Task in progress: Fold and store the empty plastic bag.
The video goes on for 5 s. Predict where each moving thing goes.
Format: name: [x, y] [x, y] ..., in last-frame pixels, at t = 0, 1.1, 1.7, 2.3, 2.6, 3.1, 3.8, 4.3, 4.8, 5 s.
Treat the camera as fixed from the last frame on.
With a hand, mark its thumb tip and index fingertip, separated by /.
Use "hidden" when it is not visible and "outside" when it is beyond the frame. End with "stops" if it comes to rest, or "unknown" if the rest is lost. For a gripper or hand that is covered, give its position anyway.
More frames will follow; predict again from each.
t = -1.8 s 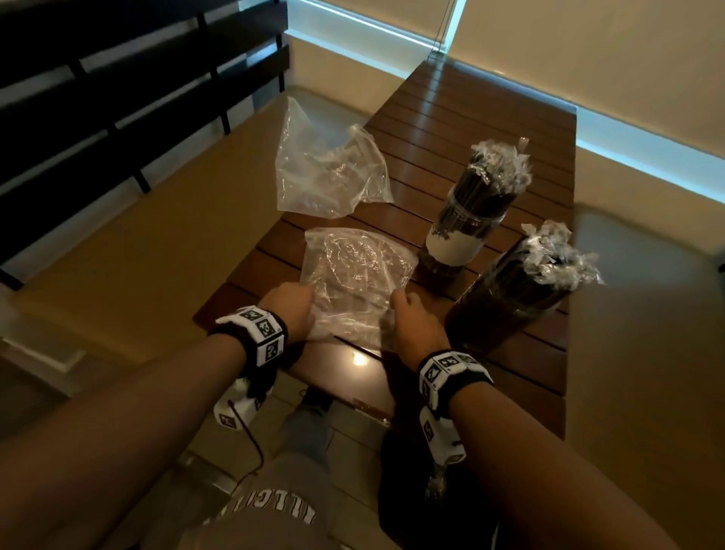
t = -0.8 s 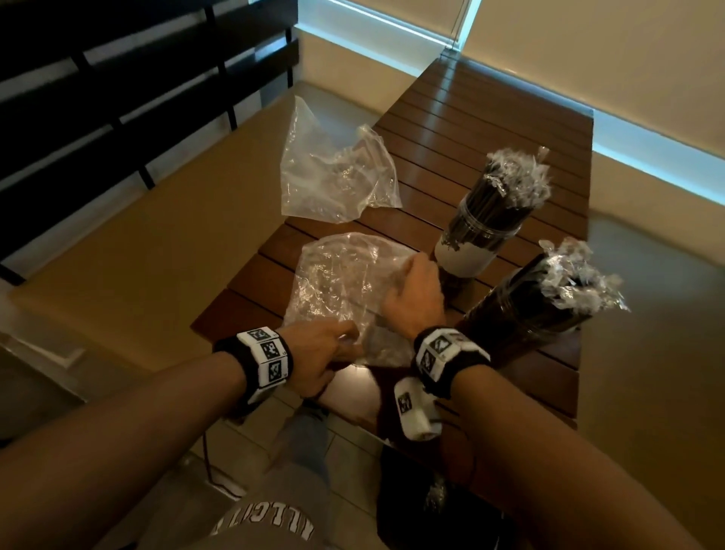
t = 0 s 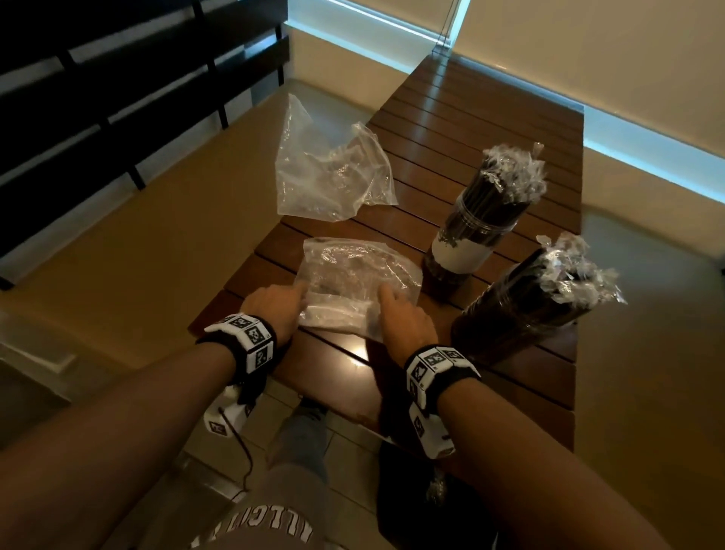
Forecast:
clear plastic bag: [353, 290] [368, 302] [359, 311] [355, 331] [346, 302] [357, 265] [376, 275] [382, 264] [410, 257] [389, 305]
clear plastic bag: [330, 168] [330, 168] [330, 168] [330, 168] [330, 168] [330, 168] [330, 168] [335, 165] [384, 172] [369, 248]
left hand: [303, 303]/[302, 296] [333, 322]/[335, 309] [331, 302]/[324, 287] [339, 329]/[332, 318] [323, 282]/[325, 278] [345, 250]/[355, 245] [347, 261]/[357, 261] [306, 205]/[305, 198] [342, 195]/[349, 186] [331, 261]/[332, 261]
right hand: [387, 322]/[378, 304] [371, 343]/[386, 329] [388, 325]/[394, 299] [385, 316]/[394, 316] [353, 314]/[354, 300] [366, 298]/[372, 292] [372, 270]/[378, 262] [378, 271]/[373, 258] [407, 250]/[413, 235] [384, 306]/[389, 253]

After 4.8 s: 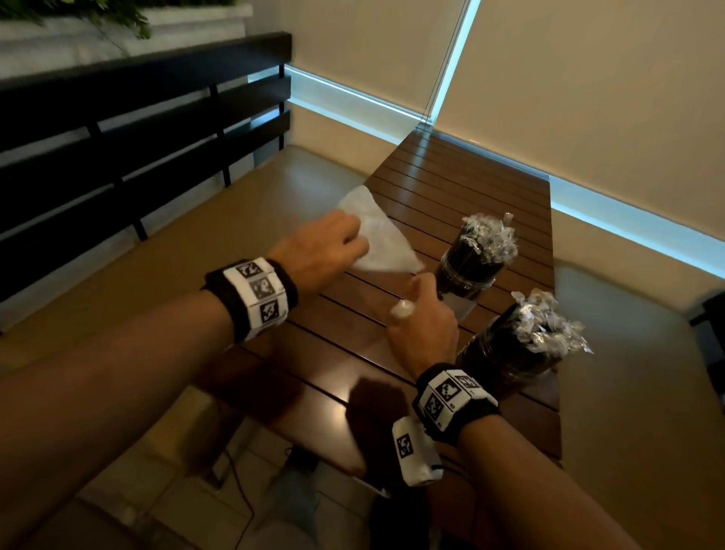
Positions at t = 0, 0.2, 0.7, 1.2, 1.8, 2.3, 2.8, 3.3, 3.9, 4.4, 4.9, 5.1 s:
clear plastic bag: [402, 310] [383, 355] [356, 401] [368, 407] [394, 385] [384, 391] [375, 396] hidden hidden hidden hidden hidden
clear plastic bag: [378, 236] [365, 302] [355, 325] [355, 345] [353, 347] [347, 345] [342, 333] [339, 342] [337, 338] [333, 349] [328, 354] [326, 354]
left hand: [343, 256]/[349, 248] [331, 313]/[332, 313] [302, 374]/[318, 362] [289, 388]/[313, 371] [308, 383]/[322, 372] [306, 371]/[314, 357] [284, 394]/[294, 380] [279, 363]/[295, 344] [287, 363]/[309, 347] [278, 380]/[297, 363] [295, 362]/[309, 346] [299, 359]/[307, 338]
right hand: [399, 303]/[404, 290] [378, 355]/[383, 306] [343, 401]/[352, 386] [375, 413]/[368, 398] [394, 401]/[389, 396] [383, 382]/[391, 356] [371, 399]/[369, 379] [380, 381]/[385, 366] [366, 377]/[366, 362] [359, 386]/[355, 364] [355, 363]/[368, 372] [347, 370]/[345, 348]

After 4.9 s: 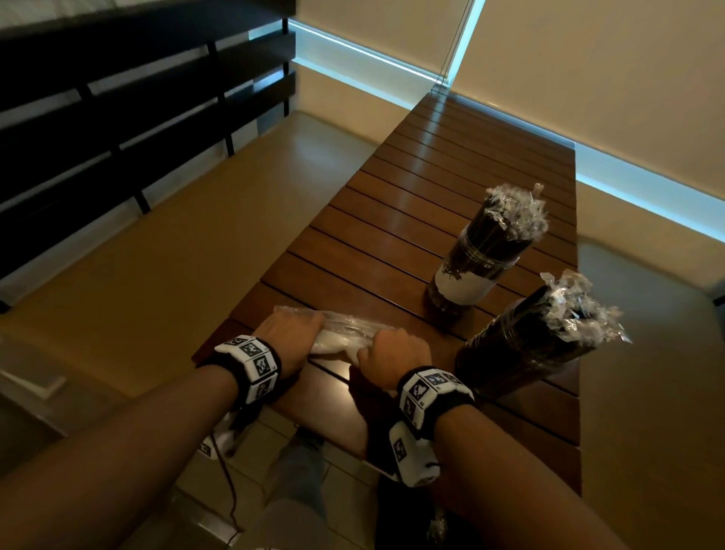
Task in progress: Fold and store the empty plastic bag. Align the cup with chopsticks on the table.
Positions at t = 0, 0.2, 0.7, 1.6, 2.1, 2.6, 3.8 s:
clear plastic bag: [338, 336] [335, 336] [333, 339] [327, 312] [364, 284] [387, 305] hidden
left hand: [303, 344]/[317, 326] [307, 340]/[315, 318] [299, 339]/[317, 321] [306, 301]/[319, 296] [361, 273]/[364, 266] [389, 289]/[389, 306] outside/[391, 540]
right hand: [366, 346]/[379, 355] [358, 352]/[355, 329] [349, 364]/[351, 338] [341, 328]/[342, 329] [369, 311]/[382, 301] [390, 315]/[405, 311] outside

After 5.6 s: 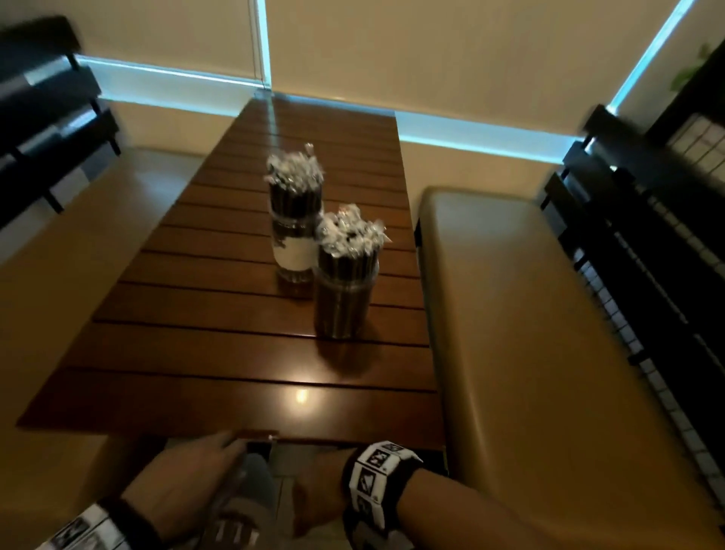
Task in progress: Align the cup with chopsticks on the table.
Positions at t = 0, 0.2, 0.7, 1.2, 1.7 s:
white-labeled cup of wrapped chopsticks: [296, 221] [296, 221] [299, 218] [286, 230] [277, 193]
dark cup of wrapped chopsticks: [346, 276] [346, 276] [348, 269] [348, 264] [328, 206]
left hand: [250, 472]/[243, 464] [257, 358]/[242, 357] [319, 218]/[264, 193] [308, 231]/[263, 205] [290, 194]/[257, 171]
right hand: [290, 517]/[296, 485] [273, 422]/[294, 420] [312, 275]/[378, 229] [315, 260]/[366, 231] [307, 196]/[352, 180]

